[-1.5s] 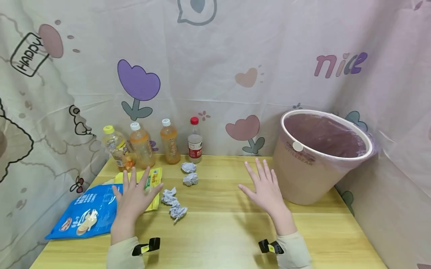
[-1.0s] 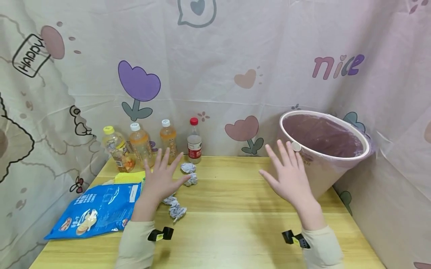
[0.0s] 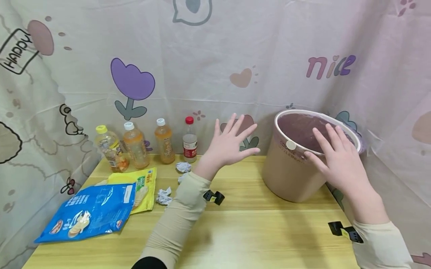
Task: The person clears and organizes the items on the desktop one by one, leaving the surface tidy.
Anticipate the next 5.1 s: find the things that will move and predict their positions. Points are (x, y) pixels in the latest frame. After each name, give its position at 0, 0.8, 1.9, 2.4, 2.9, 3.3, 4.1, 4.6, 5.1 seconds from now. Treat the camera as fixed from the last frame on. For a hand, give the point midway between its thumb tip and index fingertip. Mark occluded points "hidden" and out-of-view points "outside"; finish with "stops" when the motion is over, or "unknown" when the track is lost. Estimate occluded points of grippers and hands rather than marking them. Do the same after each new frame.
pink trash bin with white rim: (306, 155) (306, 155) (304, 156) (299, 156) (290, 157) (282, 158) (263, 160) (258, 160) (253, 160)
left hand: (255, 137) (292, 128) unknown
right hand: (309, 142) (333, 127) (331, 126) (323, 127) (312, 127) (302, 126) (280, 125) unknown

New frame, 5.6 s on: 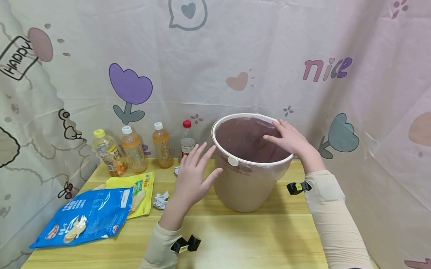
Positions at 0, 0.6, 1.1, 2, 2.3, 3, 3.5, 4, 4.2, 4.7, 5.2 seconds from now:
crumpled paper ball: (170, 215) (170, 215) (170, 215) (170, 215) (172, 214) (172, 213) (172, 208) (171, 195) (170, 189) (173, 172) (177, 154)
left hand: (214, 159) (184, 169) (174, 190) (168, 210) (170, 215) (168, 215) (170, 210) (169, 196) (168, 189) (170, 173) (175, 154)

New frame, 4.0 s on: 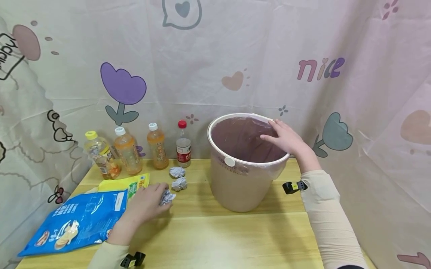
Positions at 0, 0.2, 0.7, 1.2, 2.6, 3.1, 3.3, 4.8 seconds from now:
crumpled paper ball: (168, 197) (167, 191) (170, 174) (174, 155) (218, 127) (231, 125) (234, 125) (239, 138)
left hand: (165, 197) (164, 190) (166, 174) (170, 156) (217, 126) (230, 125) (234, 124) (240, 130)

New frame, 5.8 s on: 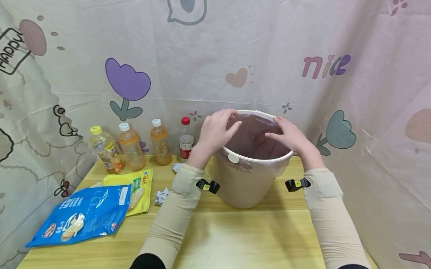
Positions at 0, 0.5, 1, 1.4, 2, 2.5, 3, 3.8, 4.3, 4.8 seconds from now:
crumpled paper ball: (162, 197) (162, 197) (162, 197) (162, 197) (162, 197) (165, 194) (166, 196) (170, 195) (174, 193) (181, 187)
left hand: (234, 118) (220, 125) (199, 143) (183, 158) (164, 177) (161, 190) (162, 196) (167, 197) (171, 193) (179, 186)

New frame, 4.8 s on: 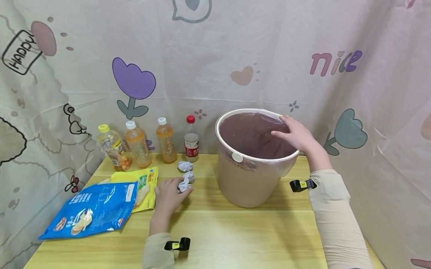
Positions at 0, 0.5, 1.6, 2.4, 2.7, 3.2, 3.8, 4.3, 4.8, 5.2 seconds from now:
crumpled paper ball: (184, 185) (190, 179) (196, 151) (213, 126) (226, 123) (238, 118) (244, 117) (248, 120) (247, 125) (247, 126)
left hand: (183, 184) (189, 179) (194, 150) (212, 127) (226, 123) (237, 117) (245, 116) (250, 119) (249, 125) (248, 125)

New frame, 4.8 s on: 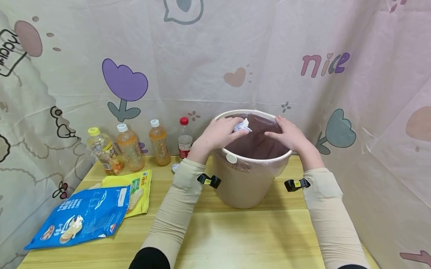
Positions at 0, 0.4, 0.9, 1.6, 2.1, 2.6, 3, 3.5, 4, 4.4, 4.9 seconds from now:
left hand: (242, 125) (242, 126) (242, 125) (235, 121) (218, 126) (201, 142) (191, 153) (184, 162) (180, 171) (180, 177) (179, 180)

